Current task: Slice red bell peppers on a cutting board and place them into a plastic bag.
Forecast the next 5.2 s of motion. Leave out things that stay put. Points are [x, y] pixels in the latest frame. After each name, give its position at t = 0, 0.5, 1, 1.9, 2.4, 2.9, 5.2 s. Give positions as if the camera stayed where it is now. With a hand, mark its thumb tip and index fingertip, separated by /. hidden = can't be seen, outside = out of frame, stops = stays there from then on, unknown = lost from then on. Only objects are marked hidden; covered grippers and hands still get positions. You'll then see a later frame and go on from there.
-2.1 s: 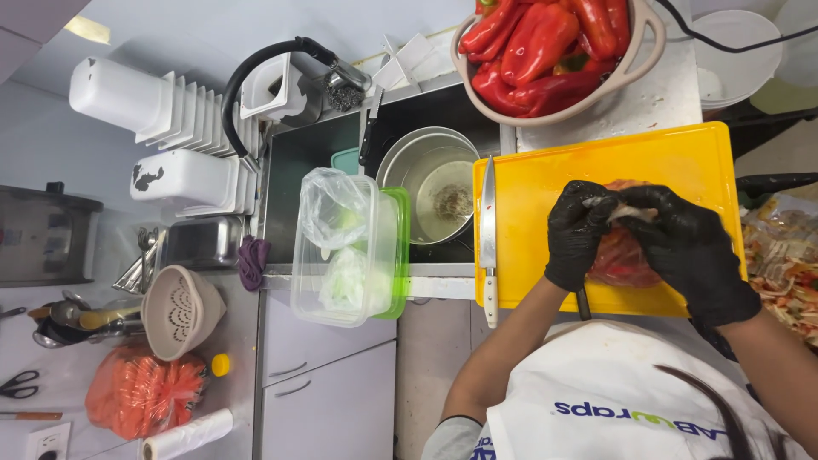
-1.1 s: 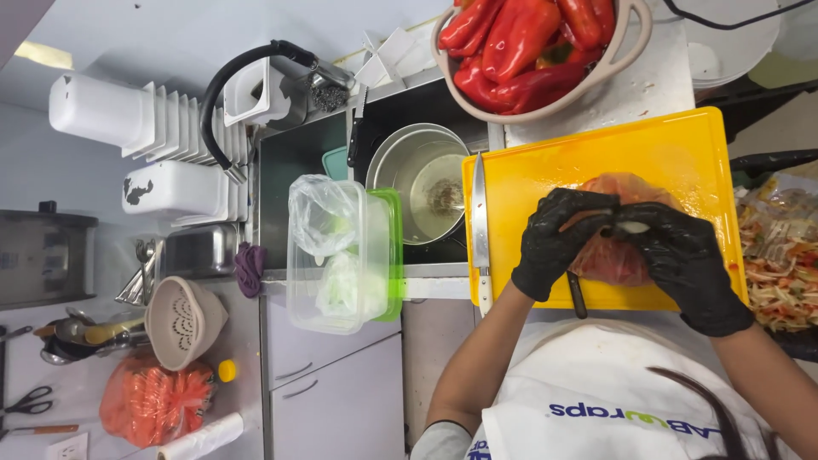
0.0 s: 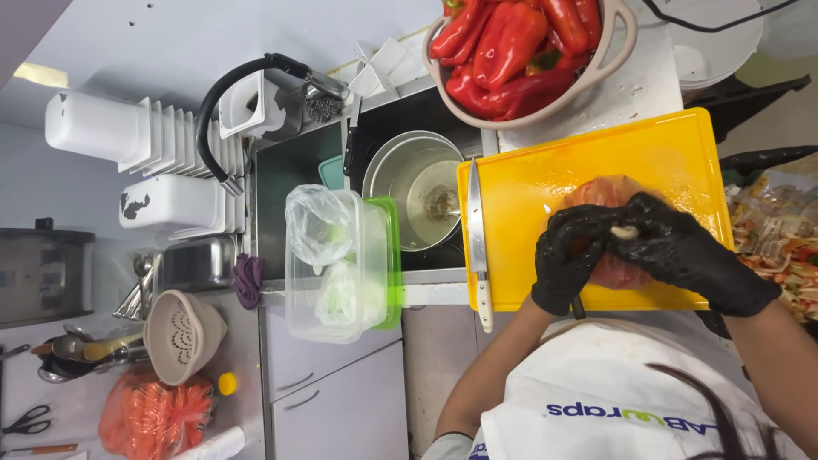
empty translucent plastic bag: [341, 294] [341, 294] [341, 294] [341, 294] [341, 294] [341, 294] [260, 347]
left hand: [601, 237]/[603, 222] [598, 232]/[592, 222] [601, 232]/[594, 223] [562, 206]/[558, 199] [580, 227]/[582, 217] [557, 227]/[558, 220] [266, 367]/[260, 355]
right hand: [621, 244]/[618, 228] [635, 230]/[637, 220] [610, 247]/[614, 221] [660, 237]/[644, 224] [665, 245]/[655, 236] [681, 248]/[670, 242] unknown

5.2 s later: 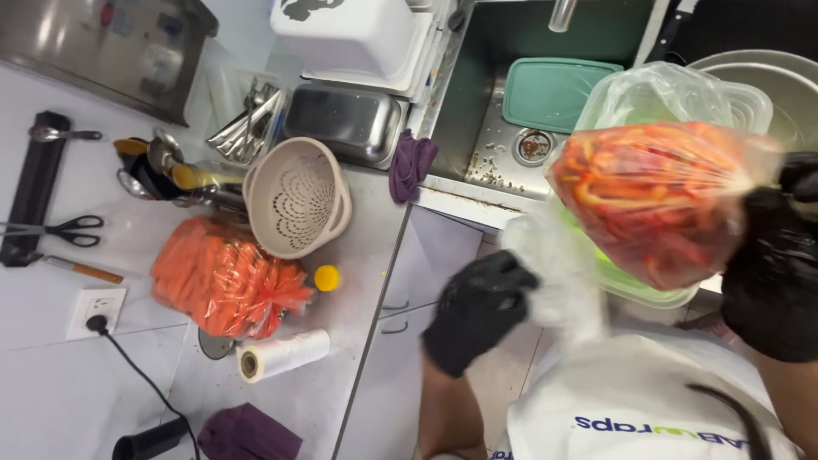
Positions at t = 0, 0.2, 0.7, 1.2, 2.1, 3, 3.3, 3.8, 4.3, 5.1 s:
tied plastic bag of sliced peppers: hidden [633, 210] [618, 243] [626, 202] stops
empty translucent plastic bag: [556, 268] [520, 271] [480, 261] [520, 190] [659, 191] [656, 90] [644, 95] [779, 79] stops
left hand: [521, 298]/[531, 279] [502, 284]/[496, 259] [497, 270]/[483, 240] [488, 237]/[481, 227] [577, 195]/[567, 172] [623, 107]/[625, 56] [606, 104]/[624, 87] outside outside outside

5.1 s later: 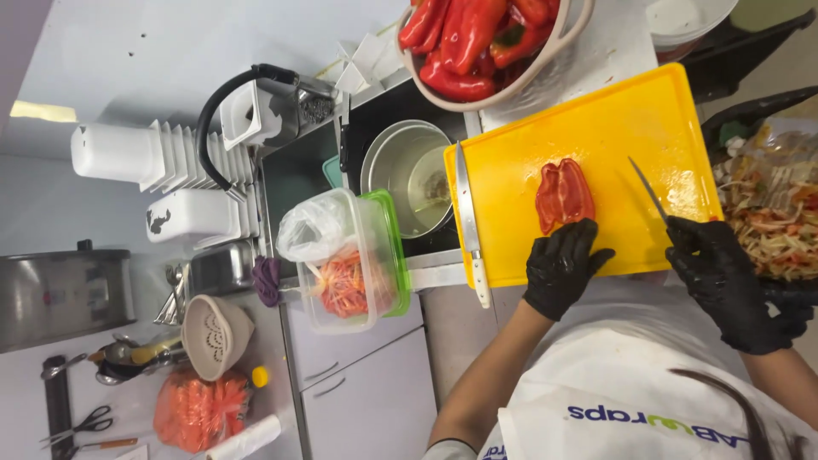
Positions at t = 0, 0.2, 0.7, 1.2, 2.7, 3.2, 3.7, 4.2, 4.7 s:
small black-handled knife: [661, 211] [659, 215] [652, 209] [596, 181] [590, 180] [588, 180] [662, 251] [573, 192] [578, 188]
red bell pepper piece: [564, 195] [565, 194] [582, 188] [571, 184] [568, 189] [565, 188] [581, 196] [567, 190] [570, 188]
left hand: [600, 245]/[589, 224] [548, 233]/[563, 206] [565, 212]/[589, 196] [572, 216]/[594, 198] [584, 229]/[588, 211] [580, 229]/[588, 215] [577, 226]/[592, 205] [572, 226]/[587, 208] [577, 230]/[582, 211]
right hand: [672, 252]/[674, 224] [675, 262]/[675, 228] [664, 253]/[663, 214] [641, 221]/[615, 184] [606, 216]/[585, 180] [616, 217]/[589, 183] [701, 258]/[665, 241] [628, 226]/[597, 197] [619, 235]/[593, 198]

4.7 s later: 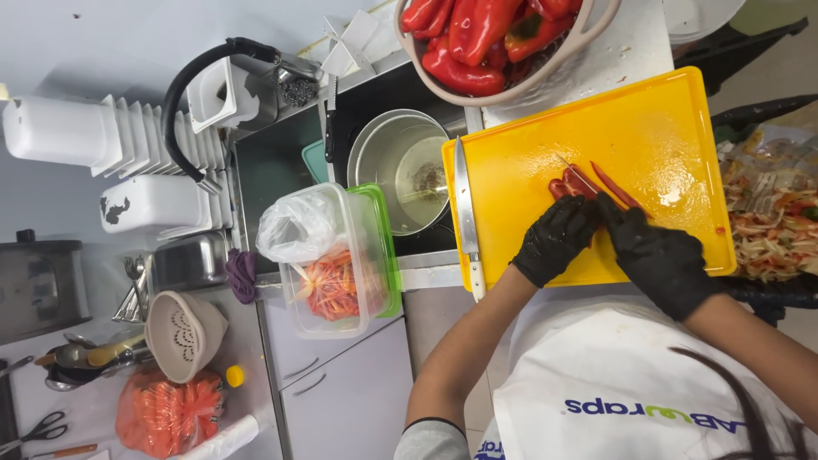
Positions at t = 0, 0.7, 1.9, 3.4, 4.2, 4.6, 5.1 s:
small black-handled knife: [596, 189] [645, 229] [660, 256] [660, 250] [569, 179] [625, 232] [604, 209]
right hand: [630, 237]/[605, 198] [699, 301]/[669, 250] [670, 276]/[634, 232] [743, 281]/[692, 231] [619, 221]/[585, 188] [693, 272]/[646, 246] [660, 267]/[626, 224]

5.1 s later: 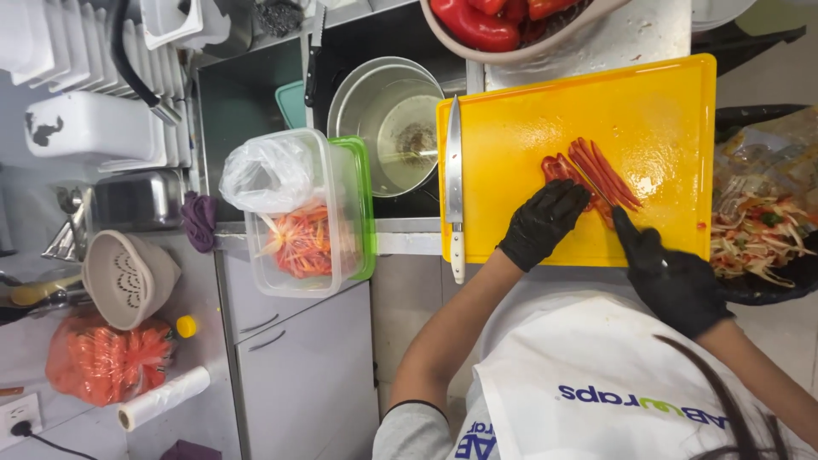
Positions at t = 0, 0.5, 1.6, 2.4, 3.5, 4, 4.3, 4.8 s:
small black-handled knife: [603, 198] [595, 184] [631, 231] [561, 159] [585, 174] [611, 212] [602, 196] [585, 183]
red bell pepper piece: [583, 179] [570, 167] [568, 172] [557, 164] [572, 165] [576, 167] [578, 170] [571, 165]
right hand: [648, 261]/[624, 216] [648, 226]/[617, 188] [672, 281]/[645, 254] [600, 209]/[576, 169] [623, 223]/[601, 180] [638, 273]/[624, 230] [643, 249]/[620, 206] [626, 236]/[603, 191]

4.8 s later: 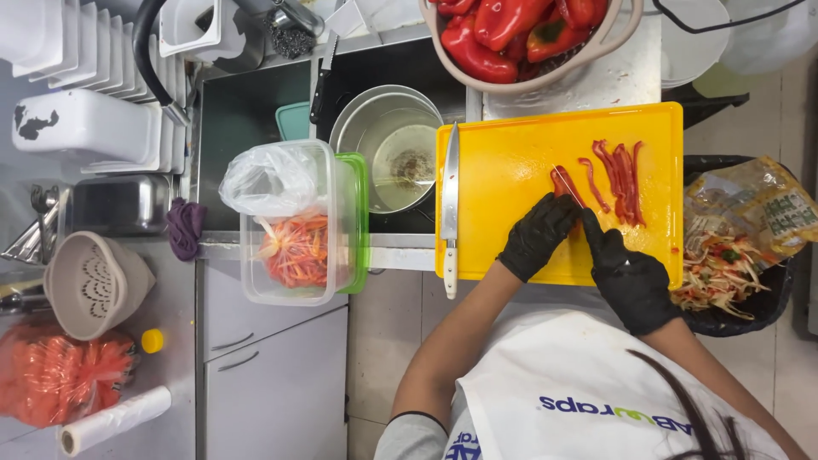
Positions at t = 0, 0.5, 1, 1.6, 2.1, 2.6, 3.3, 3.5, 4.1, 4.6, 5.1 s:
small black-handled knife: [578, 202] [555, 166] [580, 203] [590, 219] [597, 189] [596, 191] [591, 213] [586, 206] [614, 253] [596, 219] [575, 184]
left hand: [563, 227]/[576, 210] [563, 228]/[564, 211] [559, 229]/[574, 209] [559, 230]/[576, 208] [569, 221]/[586, 190] [572, 223]/[581, 194] [559, 228]/[575, 212] [559, 229]/[574, 213] stops
right hand: [615, 253]/[595, 209] [579, 210]/[564, 176] [614, 255]/[594, 214] [619, 284]/[607, 232] [618, 245]/[610, 199] [621, 244]/[608, 201] [629, 264]/[604, 220] [628, 248]/[602, 211] [654, 301]/[638, 273] [624, 273]/[612, 226] [597, 239]/[586, 199]

